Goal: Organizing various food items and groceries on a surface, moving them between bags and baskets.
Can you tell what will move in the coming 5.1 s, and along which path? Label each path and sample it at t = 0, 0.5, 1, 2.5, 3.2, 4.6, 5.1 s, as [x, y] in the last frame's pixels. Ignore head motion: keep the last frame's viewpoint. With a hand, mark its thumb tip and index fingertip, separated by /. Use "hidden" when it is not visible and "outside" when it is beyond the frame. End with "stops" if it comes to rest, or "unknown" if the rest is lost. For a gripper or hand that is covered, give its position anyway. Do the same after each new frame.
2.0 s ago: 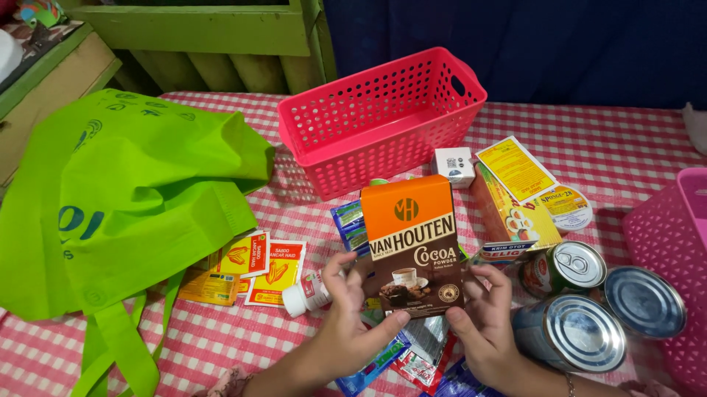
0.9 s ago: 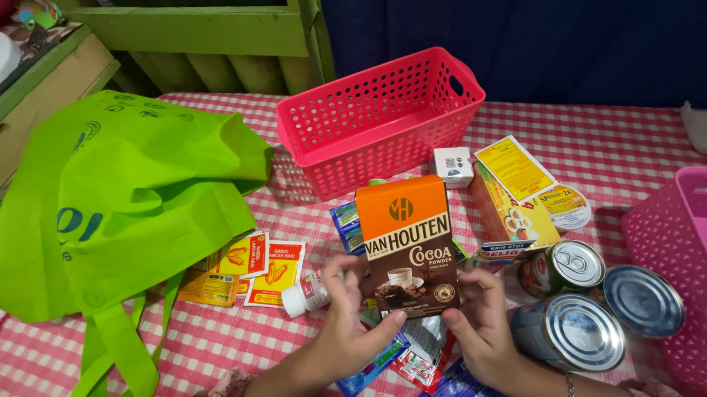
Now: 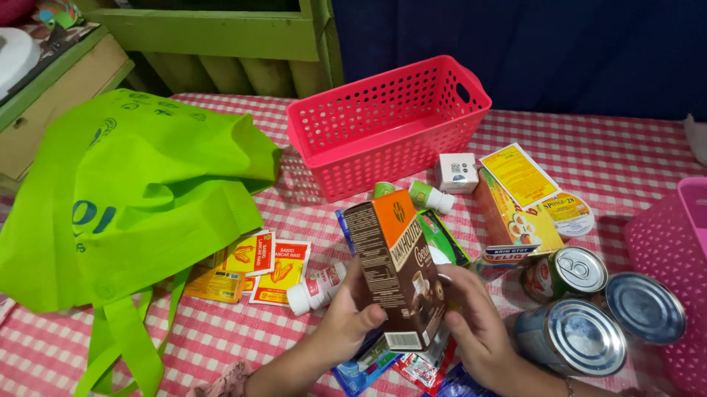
Van Houten cocoa powder box: [398, 270] [406, 268] [414, 265] [415, 265] [416, 264] [421, 252] [426, 254]
left hand: [378, 312]/[385, 249] [396, 307]/[371, 239] [399, 299]/[378, 251] [400, 298]/[380, 257] [398, 298]/[372, 252] [402, 309]/[376, 237] [407, 313]/[377, 256]
right hand: [448, 315]/[447, 272] [436, 339]/[460, 271] [437, 328]/[450, 286] [436, 328]/[451, 292] [439, 330]/[460, 289] [452, 323]/[472, 280] [458, 312]/[472, 271]

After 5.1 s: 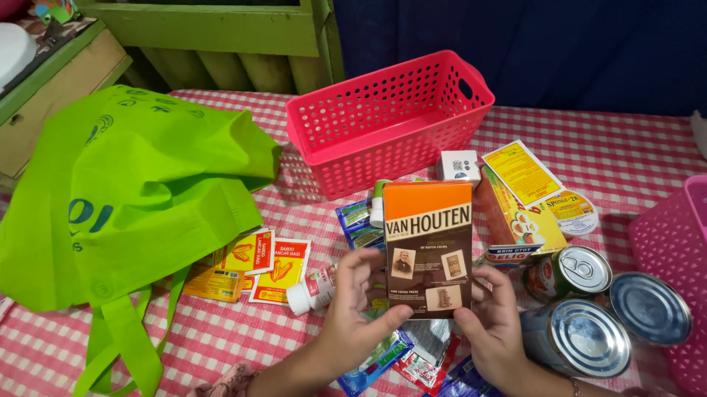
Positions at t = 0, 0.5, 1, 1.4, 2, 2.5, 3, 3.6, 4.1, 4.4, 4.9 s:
left hand: [408, 310]/[378, 253] [408, 313]/[378, 256] [409, 312]/[374, 254] [409, 313]/[374, 256] [407, 313]/[371, 248] [407, 312]/[375, 249] [406, 312]/[376, 248] [406, 311]/[364, 249] [405, 311]/[377, 260] [405, 309]/[376, 261] [406, 310]/[371, 260]
right hand: [459, 309]/[474, 268] [462, 311]/[486, 267] [460, 311]/[478, 274] [460, 311]/[481, 270] [460, 313]/[480, 274] [460, 313]/[479, 271] [459, 314]/[476, 273] [458, 314]/[481, 272] [459, 312]/[479, 277] [457, 312]/[474, 290] [461, 313]/[479, 282]

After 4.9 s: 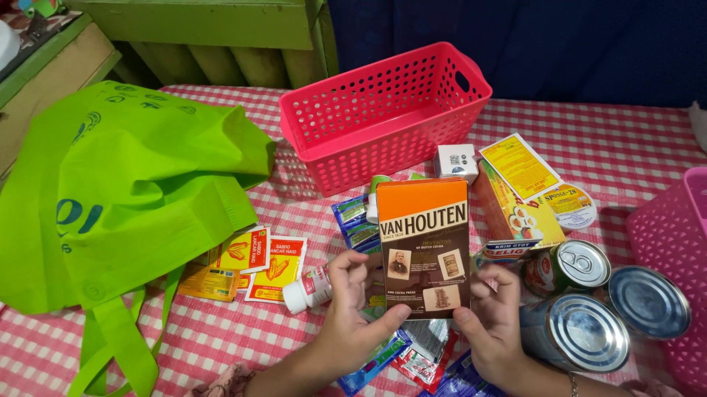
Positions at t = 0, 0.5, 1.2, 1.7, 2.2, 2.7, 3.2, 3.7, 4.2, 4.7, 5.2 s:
left hand: [404, 308]/[368, 258] [403, 304]/[367, 255] [408, 308]/[370, 252] [398, 302]/[372, 257] [395, 298]/[372, 257] [395, 301]/[372, 259] [397, 302]/[372, 253] [399, 309]/[376, 251] [415, 329]/[372, 257] [416, 327]/[377, 254] [393, 299]/[366, 241]
right hand: [460, 310]/[478, 279] [451, 310]/[472, 272] [460, 315]/[482, 268] [461, 314]/[484, 263] [459, 310]/[477, 270] [459, 310]/[480, 264] [461, 311]/[484, 268] [462, 310]/[481, 270] [473, 318]/[478, 277] [450, 318]/[476, 267] [449, 310]/[466, 264]

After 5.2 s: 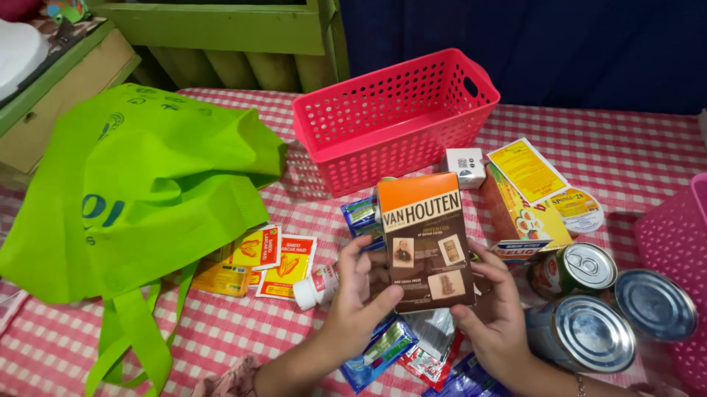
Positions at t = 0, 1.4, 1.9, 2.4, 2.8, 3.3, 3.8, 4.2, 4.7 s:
Van Houten cocoa powder box: [425, 243] [396, 253] [424, 260] [425, 262] [424, 269] stops
left hand: [401, 294]/[375, 239] [381, 299]/[365, 223] [411, 297]/[373, 232] [419, 330]/[381, 245] [418, 339]/[382, 248] stops
right hand: [456, 307]/[473, 263] [428, 347]/[441, 285] [451, 333]/[486, 282] [449, 335]/[480, 288] [441, 348]/[470, 294] [439, 349]/[455, 297] [440, 351]/[458, 299] [439, 351]/[455, 294] [439, 349]/[456, 292]

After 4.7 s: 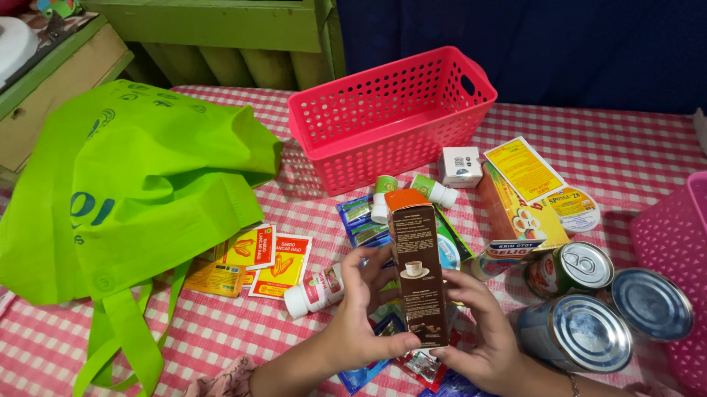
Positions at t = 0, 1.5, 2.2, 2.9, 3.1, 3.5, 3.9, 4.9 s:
Van Houten cocoa powder box: [418, 269] [416, 266] [417, 269] [418, 267] [417, 267] [416, 267] [421, 263] [426, 248]
left hand: [413, 343]/[380, 251] [413, 338]/[376, 245] [413, 339]/[374, 243] [413, 338]/[388, 245] [412, 339]/[383, 248] [411, 335]/[378, 246] [396, 292]/[374, 233] [413, 315]/[379, 265]
right hand: [435, 350]/[452, 292] [434, 346]/[455, 292] [435, 348]/[465, 286] [434, 348]/[452, 287] [434, 348]/[449, 290] [434, 348]/[449, 292] [454, 336]/[481, 270] [453, 310]/[467, 266]

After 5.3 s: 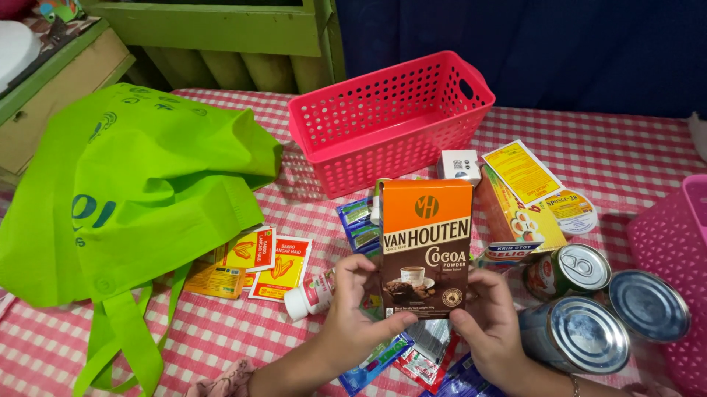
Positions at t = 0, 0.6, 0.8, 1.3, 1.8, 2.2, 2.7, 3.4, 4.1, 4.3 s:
left hand: [410, 317]/[377, 269] [416, 334]/[375, 267] [416, 335]/[379, 275] [417, 327]/[381, 266] [409, 314]/[368, 240] [412, 313]/[376, 241] [412, 320]/[380, 237] [412, 317]/[382, 238] [412, 316]/[348, 234] [410, 319]/[364, 256]
right hand: [453, 313]/[469, 274] [464, 315]/[470, 281] [467, 315]/[471, 281] [470, 313]/[469, 300] [450, 323]/[474, 276] [455, 313]/[467, 265] [463, 329]/[485, 255] [455, 322]/[469, 258] [454, 317]/[496, 249] [458, 319]/[490, 257]

